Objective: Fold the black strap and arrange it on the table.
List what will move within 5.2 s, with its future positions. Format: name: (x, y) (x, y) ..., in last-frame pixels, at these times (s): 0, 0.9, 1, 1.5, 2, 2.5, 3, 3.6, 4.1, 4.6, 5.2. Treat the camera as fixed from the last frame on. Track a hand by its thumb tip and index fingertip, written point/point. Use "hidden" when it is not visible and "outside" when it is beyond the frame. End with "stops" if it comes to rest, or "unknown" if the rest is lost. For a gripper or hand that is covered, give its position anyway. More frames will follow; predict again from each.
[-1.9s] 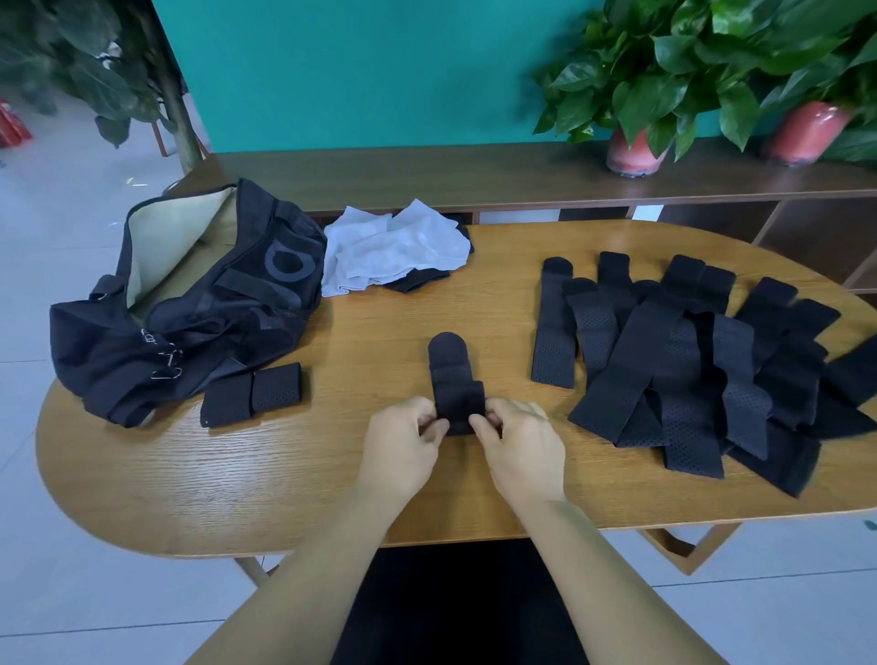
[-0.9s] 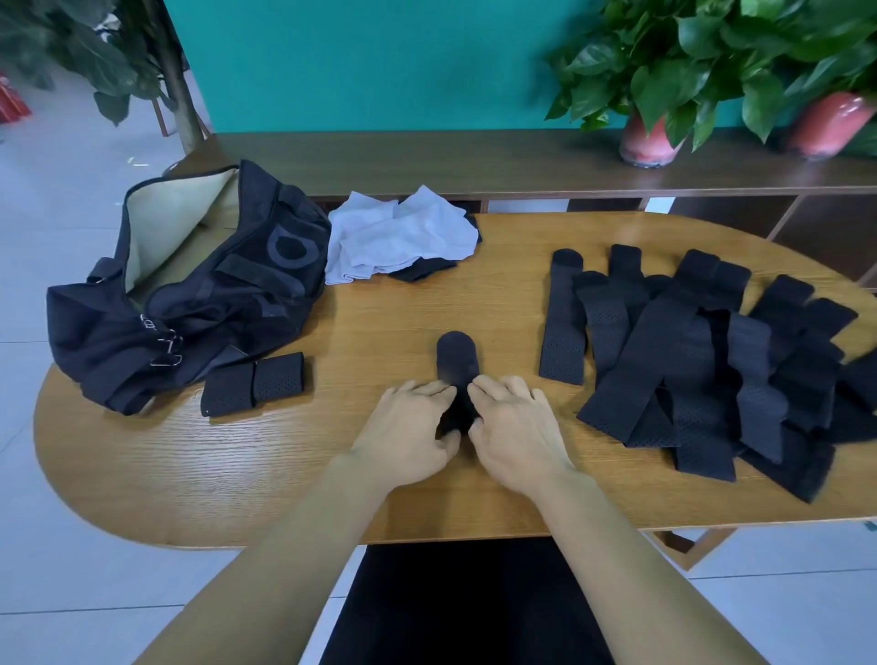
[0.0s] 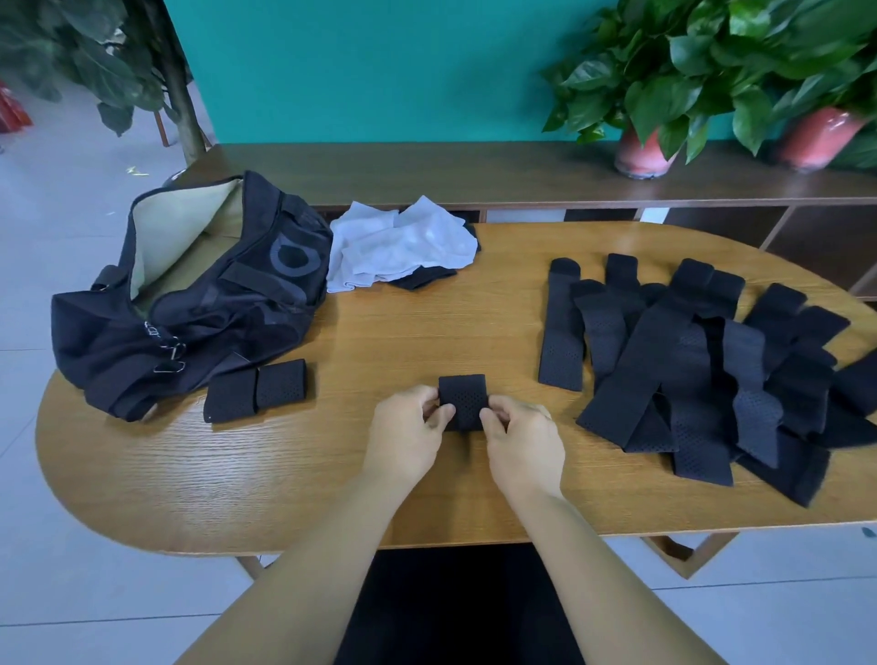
black elastic strap: (463, 402) (458, 402) (454, 400) (357, 375) (309, 372) (316, 372) stops
black elastic strap: (562, 325) (562, 325) (562, 325) (562, 325) (562, 325) (562, 325) (535, 343) (509, 381) (481, 395) (469, 400) (472, 383)
left hand: (447, 402)/(445, 396) (448, 396)/(445, 378) (439, 402)/(439, 386) (303, 405)/(302, 371) (293, 414)/(295, 373) (505, 399)/(520, 359) (501, 435)/(531, 403) (505, 447)/(510, 429) (479, 468)/(481, 464) (444, 497)/(468, 440) (467, 422)/(448, 369)
right hand: (491, 404)/(486, 398) (472, 416)/(475, 412) (468, 421)/(472, 411) (358, 373)/(360, 361) (319, 368)/(318, 348) (571, 394)/(571, 369) (599, 388)/(604, 348) (524, 421)/(513, 399) (502, 373)/(477, 344) (509, 448)/(469, 404) (484, 417)/(488, 398)

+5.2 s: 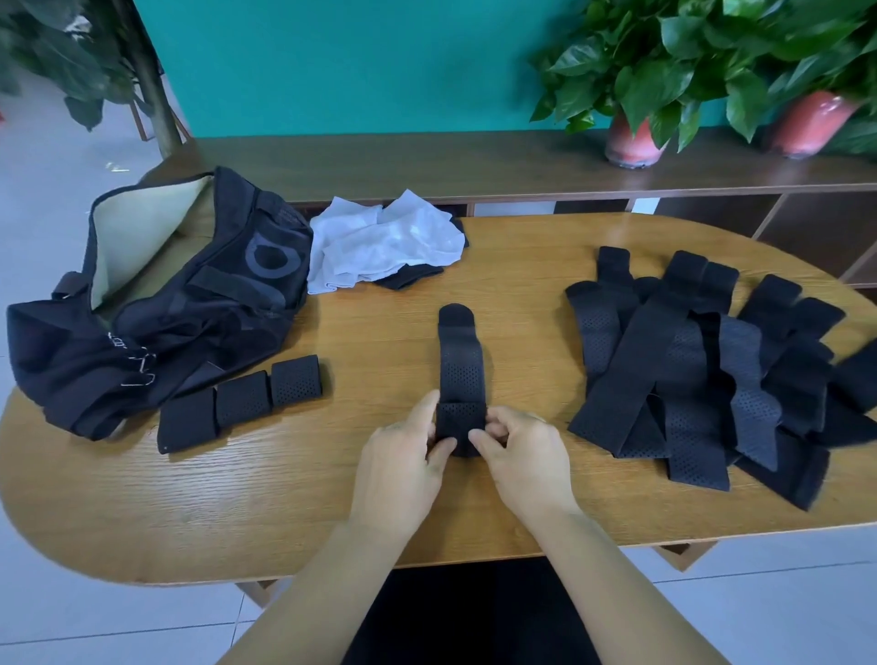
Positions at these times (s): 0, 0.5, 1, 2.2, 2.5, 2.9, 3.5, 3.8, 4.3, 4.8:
black elastic strap: (462, 388) (466, 387) (466, 403) (458, 397) (459, 395) (459, 412) (453, 399) (451, 395) (454, 422) (452, 415)
left hand: (458, 431)/(436, 375) (465, 423)/(459, 395) (463, 479)/(461, 435) (452, 422)/(437, 420) (458, 437)/(459, 405) (448, 449)/(455, 440) (441, 413)/(431, 406) (439, 420)/(444, 390) (448, 465)/(455, 426) (429, 430)/(433, 418)
right hand: (475, 425)/(479, 404) (479, 422)/(490, 386) (480, 477)/(481, 449) (481, 438)/(484, 416) (492, 443)/(479, 428) (483, 459)/(476, 436) (469, 411)/(482, 390) (473, 431)/(470, 412) (472, 472)/(460, 423) (466, 419)/(475, 422)

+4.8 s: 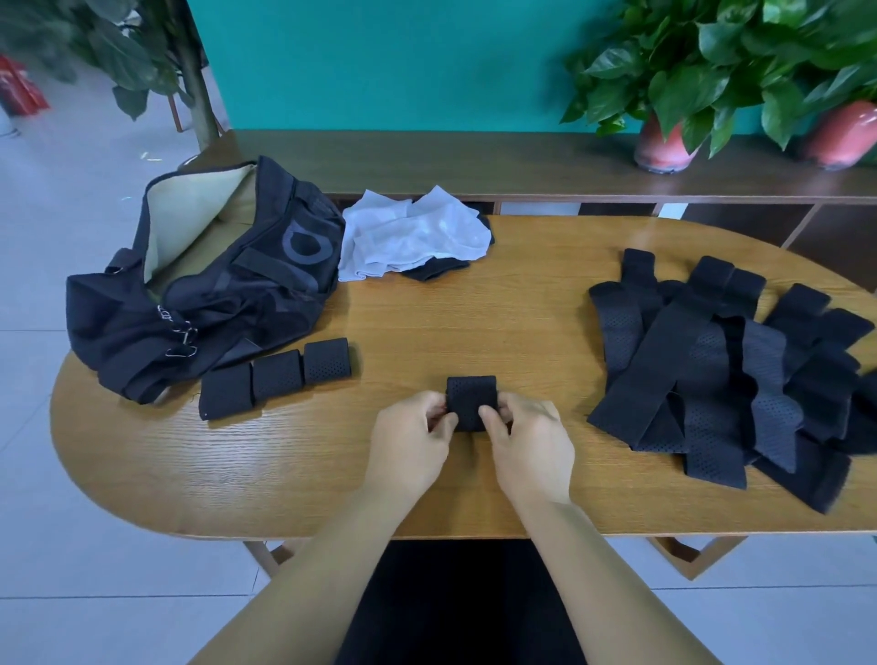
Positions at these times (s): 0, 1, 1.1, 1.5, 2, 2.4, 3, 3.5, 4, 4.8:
black elastic strap: (471, 402) (468, 403) (471, 403) (419, 397) (240, 381) (234, 375) (214, 378) stops
black elastic strap: (651, 366) (651, 366) (651, 366) (651, 366) (651, 366) (651, 366) (651, 366) (656, 358) (595, 364) (546, 392)
left hand: (450, 412)/(454, 402) (453, 412)/(461, 379) (456, 416)/(461, 379) (393, 429)/(404, 384) (224, 405)/(220, 372) (224, 396)/(220, 365) (491, 391)/(509, 358) (589, 416)/(618, 396) (517, 432)/(536, 420) (524, 457)/(533, 449)
right hand: (486, 404)/(494, 408) (482, 446)/(481, 406) (485, 440)/(483, 401) (429, 437)/(414, 404) (263, 434)/(246, 388) (254, 396)/(244, 353) (537, 380)/(526, 355) (668, 415)/(678, 390) (656, 398)/(676, 368) (540, 435)/(546, 405)

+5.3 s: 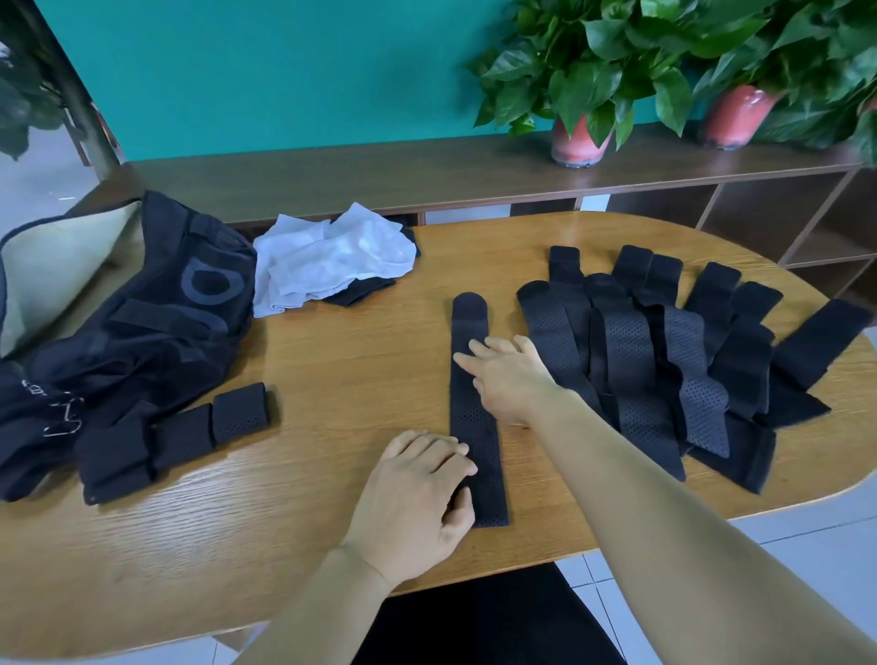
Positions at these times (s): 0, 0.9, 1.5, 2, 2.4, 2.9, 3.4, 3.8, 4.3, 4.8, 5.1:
black elastic strap: (476, 410) (464, 417) (460, 393) (462, 388) (449, 415) (428, 405) (425, 400) (425, 396) (427, 417) (425, 403) (424, 400)
left hand: (468, 492)/(474, 478) (455, 517)/(462, 446) (453, 440)/(433, 466) (459, 446)/(461, 415) (455, 483)/(454, 446) (423, 452)/(425, 449) (419, 436)/(410, 414) (418, 457)/(426, 422) (428, 472)/(432, 434) (409, 426)/(413, 441) (413, 419)/(412, 437)
right hand: (481, 378)/(457, 347) (503, 510)/(470, 438) (478, 452)/(489, 417) (486, 462)/(477, 432) (477, 506)/(465, 457) (452, 448)/(461, 415) (445, 444)/(463, 421) (450, 447)/(451, 427) (464, 485)/(451, 451) (449, 419)/(454, 411) (449, 411)/(457, 396)

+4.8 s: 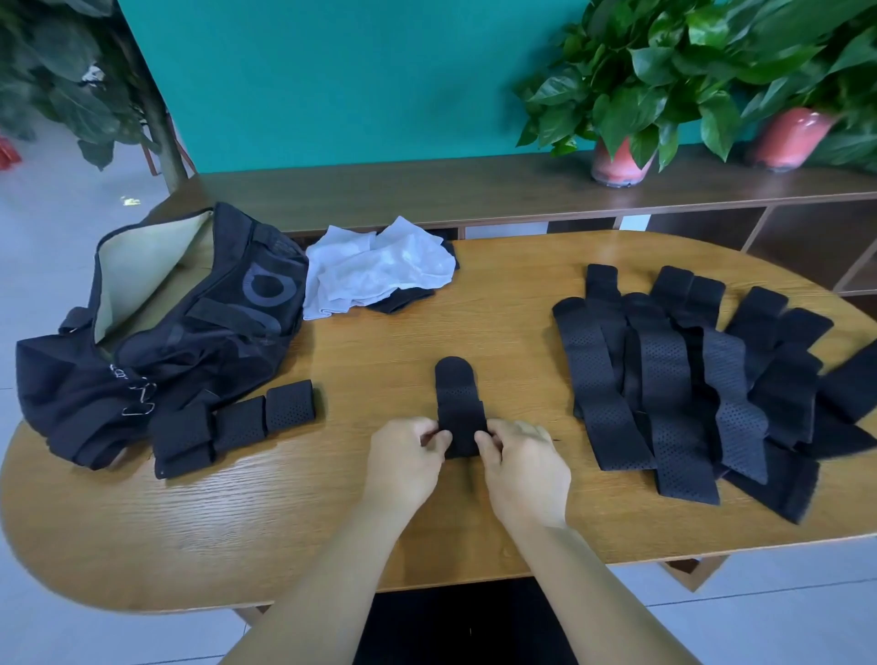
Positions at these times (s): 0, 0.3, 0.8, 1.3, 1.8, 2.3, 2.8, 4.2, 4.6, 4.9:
black elastic strap: (460, 409) (460, 404) (459, 401) (463, 439) (455, 424) (451, 422) (451, 421) (307, 379) (317, 391) (317, 391)
black elastic strap: (593, 383) (593, 383) (593, 383) (593, 383) (593, 383) (593, 383) (593, 383) (593, 383) (593, 383) (573, 379)
left hand: (445, 428)/(448, 444) (448, 422)/(447, 440) (444, 431)/(459, 398) (449, 478)/(468, 431) (439, 430)/(439, 445) (439, 420)/(426, 401) (437, 447)/(446, 416) (318, 420)/(322, 384) (504, 417)/(500, 389) (606, 442)/(587, 388)
right hand: (483, 425)/(488, 418) (483, 418)/(491, 404) (484, 447)/(476, 417) (485, 485)/(474, 441) (478, 426)/(481, 429) (475, 418)/(479, 397) (468, 435)/(464, 422) (350, 390)/(341, 350) (549, 418)/(544, 409) (609, 403)/(604, 348)

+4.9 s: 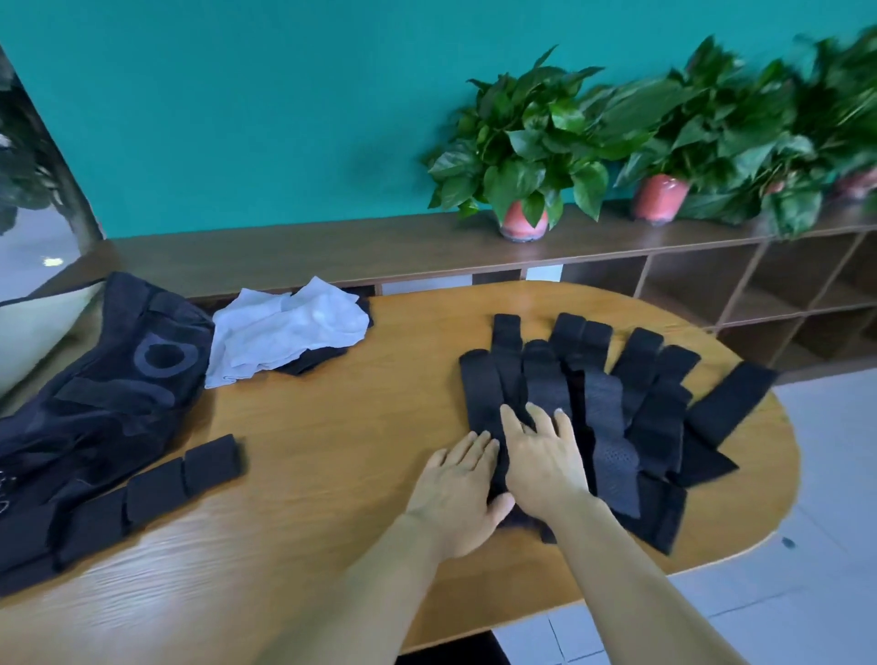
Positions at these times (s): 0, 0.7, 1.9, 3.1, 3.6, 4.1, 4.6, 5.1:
black elastic strap: (488, 422) (423, 470) (413, 477) (413, 456) (408, 472) (412, 464) (411, 461) (416, 467)
left hand: (511, 485)/(495, 431) (439, 538)/(430, 472) (410, 560)/(406, 493) (404, 511)/(402, 472) (404, 552)/(404, 522) (383, 526)/(390, 484) (385, 499)/(372, 452) (397, 521)/(406, 468)
right hand: (513, 445)/(508, 392) (469, 484)/(456, 473) (453, 448)/(412, 409) (426, 512)/(424, 482) (416, 563)/(419, 522) (423, 508)/(427, 514) (412, 516)/(427, 489) (416, 532)/(418, 502)

